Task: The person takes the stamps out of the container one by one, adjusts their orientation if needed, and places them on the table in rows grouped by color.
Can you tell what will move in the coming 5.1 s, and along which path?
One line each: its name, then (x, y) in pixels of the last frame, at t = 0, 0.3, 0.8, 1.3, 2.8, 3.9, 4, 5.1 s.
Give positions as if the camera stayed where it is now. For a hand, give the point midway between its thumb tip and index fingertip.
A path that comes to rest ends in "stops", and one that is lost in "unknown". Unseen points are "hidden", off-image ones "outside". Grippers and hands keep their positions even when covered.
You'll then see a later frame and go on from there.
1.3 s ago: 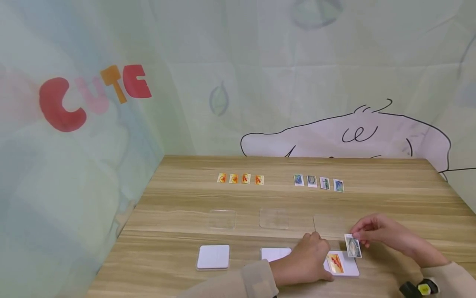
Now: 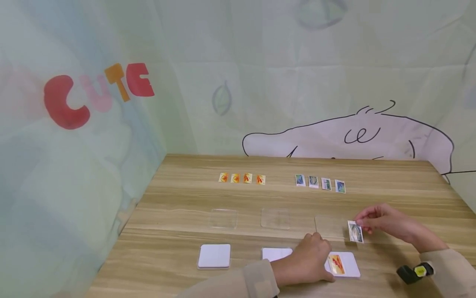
blue-gray stamp with white border: (356, 232) (356, 226) (357, 216) (359, 213) (360, 202) (360, 195) (361, 195) (358, 191)
right hand: (345, 221) (345, 216) (347, 208) (349, 205) (350, 195) (351, 189) (351, 189) (348, 185)

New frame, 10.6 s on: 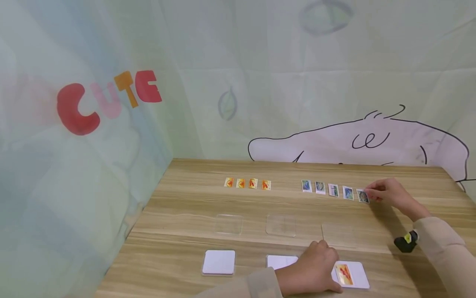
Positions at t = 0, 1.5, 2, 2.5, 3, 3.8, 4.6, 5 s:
right hand: (354, 191) (349, 201) (348, 208) (344, 216) (342, 223) (338, 241) (335, 251) (334, 253)

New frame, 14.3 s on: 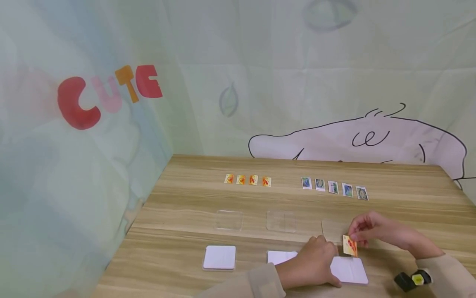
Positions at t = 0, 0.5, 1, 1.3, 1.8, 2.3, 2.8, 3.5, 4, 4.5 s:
yellow-orange stamp with red design: (350, 246) (347, 238) (346, 232) (343, 230) (339, 226) (333, 222) (327, 216) (324, 208) (323, 205) (319, 201)
right hand: (340, 235) (338, 228) (336, 223) (334, 221) (330, 217) (324, 213) (319, 209) (316, 202) (314, 198) (310, 194)

